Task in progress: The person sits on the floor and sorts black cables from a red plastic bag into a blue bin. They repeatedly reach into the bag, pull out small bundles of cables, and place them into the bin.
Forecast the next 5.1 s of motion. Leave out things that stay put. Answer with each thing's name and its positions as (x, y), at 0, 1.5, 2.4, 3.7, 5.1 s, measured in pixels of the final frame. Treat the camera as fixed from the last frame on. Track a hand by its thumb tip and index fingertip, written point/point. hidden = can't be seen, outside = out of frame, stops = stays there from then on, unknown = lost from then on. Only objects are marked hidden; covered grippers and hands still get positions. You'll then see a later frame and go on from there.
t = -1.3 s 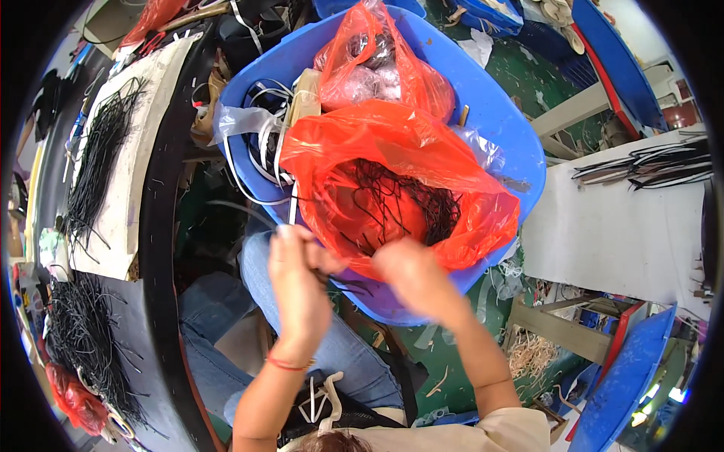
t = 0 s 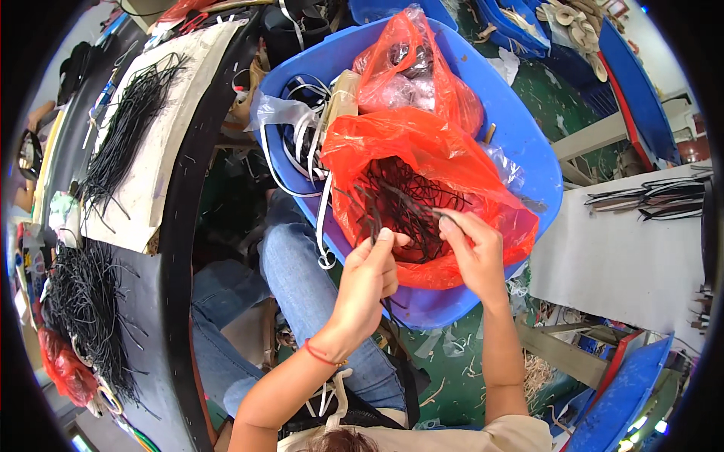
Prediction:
bundle of black cords: (376, 240) (298, 268) (241, 261) (253, 253) (252, 236)
left hand: (386, 227)/(403, 243) (295, 258)/(314, 279) (227, 243)/(253, 255) (246, 243)/(269, 255) (251, 215)/(279, 217)
right hand: (445, 225)/(443, 215) (393, 197)/(403, 195) (405, 207)/(410, 204) (424, 194)/(424, 193) (402, 217)/(402, 212)

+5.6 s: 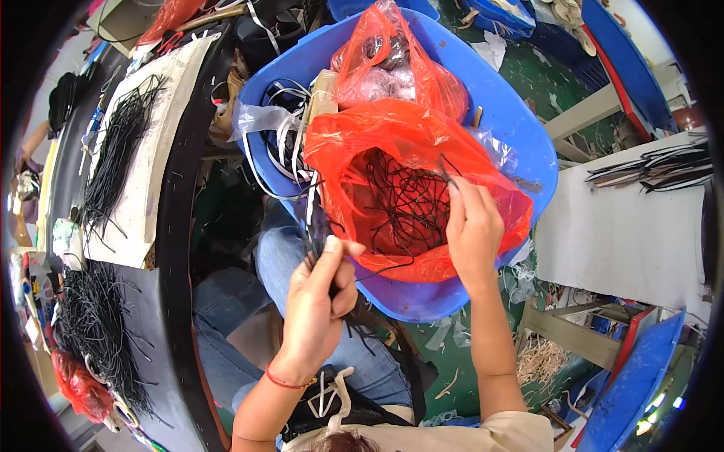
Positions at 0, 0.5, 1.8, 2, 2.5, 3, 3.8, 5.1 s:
bundle of black cords: (322, 258) (342, 219) (287, 215) (308, 212) (382, 185) (313, 177) (208, 239) (245, 220)
left hand: (329, 238)/(355, 250) (355, 217)/(373, 231) (290, 203)/(331, 215) (321, 206)/(358, 218) (402, 188)/(414, 182) (308, 152)/(331, 172) (178, 209)/(197, 231) (236, 203)/(266, 232)
right hand: (459, 188)/(459, 177) (381, 251)/(383, 241) (442, 178)/(442, 174) (454, 176)/(451, 166) (423, 186)/(435, 149) (402, 238)/(403, 236) (416, 181)/(420, 174) (419, 207)/(423, 203)

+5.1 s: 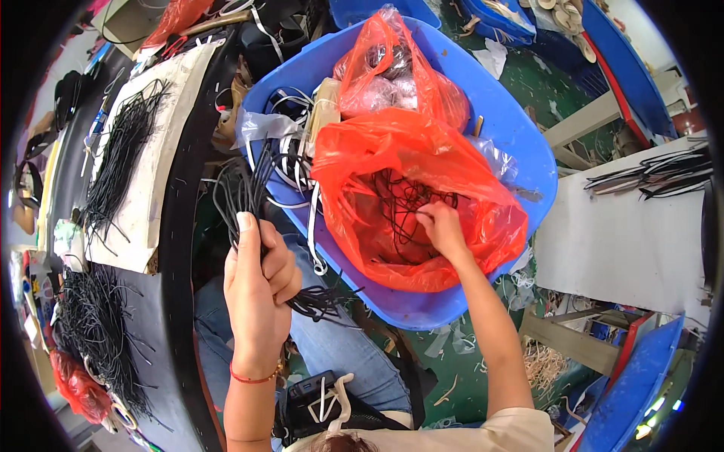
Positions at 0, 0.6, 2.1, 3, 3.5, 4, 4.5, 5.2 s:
bundle of black cords: (249, 228) (350, 212) (363, 223) (235, 239) (263, 242) (368, 231) (233, 242) (254, 249)
left hand: (240, 212)/(270, 240) (363, 205)/(391, 209) (407, 228)/(396, 230) (225, 224)/(250, 232) (266, 229)/(289, 245) (398, 234)/(399, 251) (223, 225)/(251, 238) (257, 233)/(283, 260)
right hand: (418, 215)/(423, 210) (456, 197)/(453, 192) (420, 221)/(417, 217) (413, 226)/(426, 229) (423, 236)/(426, 229) (456, 230)/(459, 222) (430, 210)/(430, 207) (410, 215)/(414, 212)

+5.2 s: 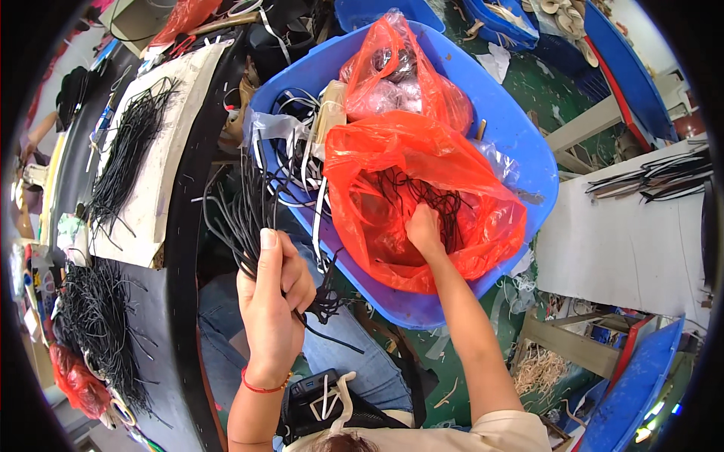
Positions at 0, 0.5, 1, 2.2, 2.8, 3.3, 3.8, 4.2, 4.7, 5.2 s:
bundle of black cords: (260, 246) (268, 246) (364, 224) (357, 239) (313, 226) (366, 247) (238, 252) (232, 260) (361, 245) (315, 238)
left hand: (263, 231)/(288, 258) (283, 233)/(302, 262) (377, 218)/(393, 241) (367, 235)/(382, 224) (321, 218)/(340, 239) (376, 241)/(396, 249) (232, 233)/(258, 238) (211, 232)/(237, 235) (365, 233)/(385, 240) (314, 220)/(343, 232)
right hand: (411, 218)/(415, 215) (426, 212)/(430, 214) (422, 195)/(415, 196) (382, 265)/(380, 235) (424, 194)/(429, 186) (407, 264)/(414, 262) (427, 249)/(428, 248) (451, 201)/(457, 197) (393, 285)/(398, 277) (446, 185)/(451, 182)

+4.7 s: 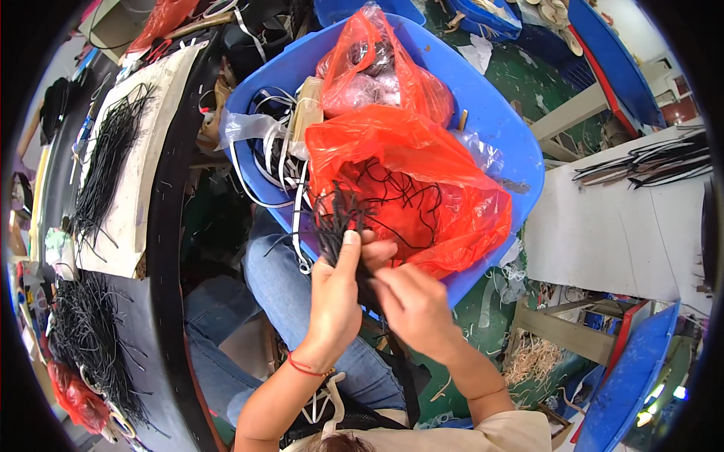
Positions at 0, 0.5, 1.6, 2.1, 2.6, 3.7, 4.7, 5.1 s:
bundle of black cords: (344, 243) (294, 238) (321, 235) (335, 240) (330, 239) (328, 243) (327, 231) (311, 225)
left hand: (347, 231)/(368, 238) (292, 220)/(322, 232) (334, 228)/(353, 238) (345, 226)/(367, 234) (343, 238)/(362, 240) (343, 235)/(356, 257) (343, 226)/(361, 238) (320, 219)/(345, 236)
right hand: (379, 283)/(383, 275) (431, 179)/(437, 176) (435, 198)/(441, 200) (406, 224)/(413, 224) (376, 273)/(370, 255) (412, 169)/(416, 161) (402, 196)/(402, 197) (411, 180)/(413, 167)

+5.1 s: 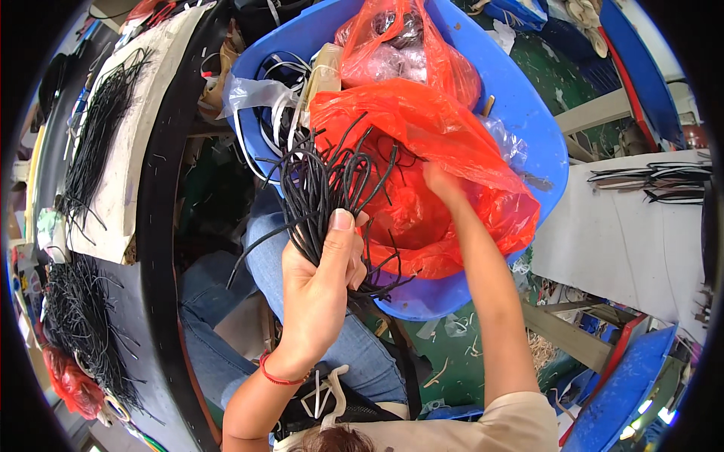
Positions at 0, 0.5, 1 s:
bundle of black cords: (320, 215) (323, 234) (311, 250)
left hand: (333, 209)/(360, 229) (344, 216)/(373, 232) (329, 230)/(363, 240)
right hand: (424, 161)/(426, 148) (505, 194)/(500, 207) (412, 195)/(416, 198)

